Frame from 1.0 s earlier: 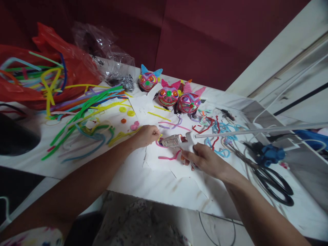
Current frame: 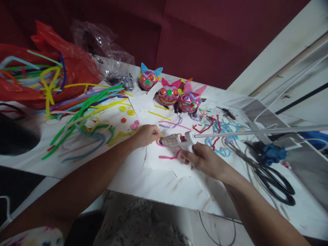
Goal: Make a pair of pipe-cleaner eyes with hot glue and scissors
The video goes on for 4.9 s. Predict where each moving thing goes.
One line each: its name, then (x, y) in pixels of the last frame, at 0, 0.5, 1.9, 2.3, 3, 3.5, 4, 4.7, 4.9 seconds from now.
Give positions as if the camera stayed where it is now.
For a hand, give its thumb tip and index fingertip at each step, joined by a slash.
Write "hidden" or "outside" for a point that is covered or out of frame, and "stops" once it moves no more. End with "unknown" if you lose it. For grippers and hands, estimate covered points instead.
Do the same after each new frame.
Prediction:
white hot glue gun: (183, 141) (183, 140) (183, 140) (184, 142) (193, 143) (186, 138) stops
right hand: (182, 151)/(191, 159) (181, 151)/(189, 159) (182, 150)/(190, 157) (184, 153)/(192, 161) (189, 151)/(195, 163) (179, 149)/(193, 154) stops

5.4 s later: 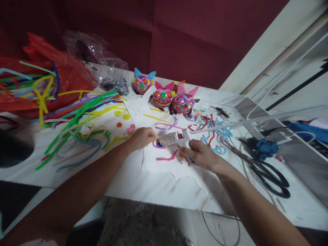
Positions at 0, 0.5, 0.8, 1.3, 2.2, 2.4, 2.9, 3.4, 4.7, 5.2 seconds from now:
white hot glue gun: (180, 139) (180, 141) (181, 141) (195, 147) (206, 143) (208, 142) (205, 142) stops
right hand: (175, 149)/(186, 153) (179, 151)/(189, 159) (178, 152)/(190, 160) (195, 152)/(196, 164) unknown

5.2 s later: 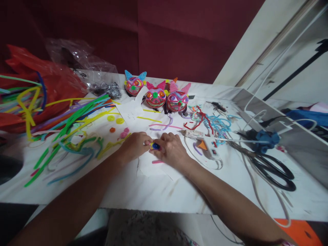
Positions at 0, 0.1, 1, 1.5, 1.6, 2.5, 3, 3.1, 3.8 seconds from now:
right hand: (151, 150)/(153, 144) (151, 151)/(153, 143) (158, 157)/(153, 152) (158, 158)/(153, 153) (158, 158)/(153, 153) (161, 158)/(152, 150) (159, 157)/(153, 151) stops

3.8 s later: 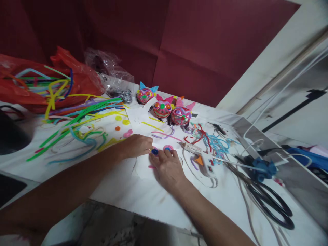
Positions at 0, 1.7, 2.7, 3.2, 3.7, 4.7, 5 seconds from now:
right hand: (154, 163)/(150, 154) (168, 157)/(161, 155) (175, 149)/(171, 149) (176, 149)/(172, 150) (164, 154)/(158, 151) (160, 154)/(153, 149) (159, 154)/(152, 150)

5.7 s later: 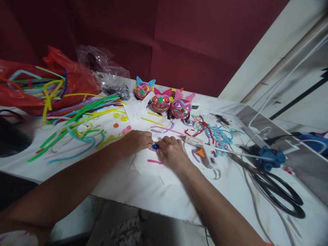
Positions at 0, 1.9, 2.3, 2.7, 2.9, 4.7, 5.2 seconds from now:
white hot glue gun: (201, 148) (201, 148) (201, 148) (201, 148) (201, 148) (202, 145) (203, 138)
right hand: (158, 150)/(156, 147) (164, 148)/(158, 143) (164, 149)/(157, 145) (163, 149)/(158, 146) (162, 148)/(158, 149) (201, 145)/(213, 146) (207, 141)/(217, 142)

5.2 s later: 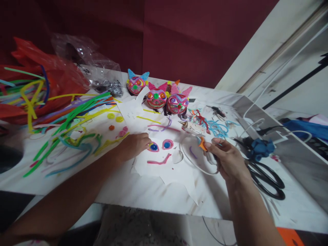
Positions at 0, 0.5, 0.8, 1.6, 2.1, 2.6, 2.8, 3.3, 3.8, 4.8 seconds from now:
left hand: (148, 145)/(150, 146) (148, 141)/(151, 143) (146, 134)/(149, 135) (143, 129)/(143, 131) (141, 130)/(146, 129) (145, 128)/(149, 126) (150, 128)/(152, 125) (159, 131)/(160, 130) (155, 135)/(158, 134) (167, 149)/(164, 144)
right hand: (205, 143)/(213, 140) (206, 148)/(211, 144) (205, 145)/(215, 144) (203, 145)/(212, 144) (220, 161)/(214, 156) (216, 171)/(209, 166) (213, 172)/(206, 169) (201, 169)/(192, 163) (176, 140)/(172, 143) (171, 143)/(173, 142)

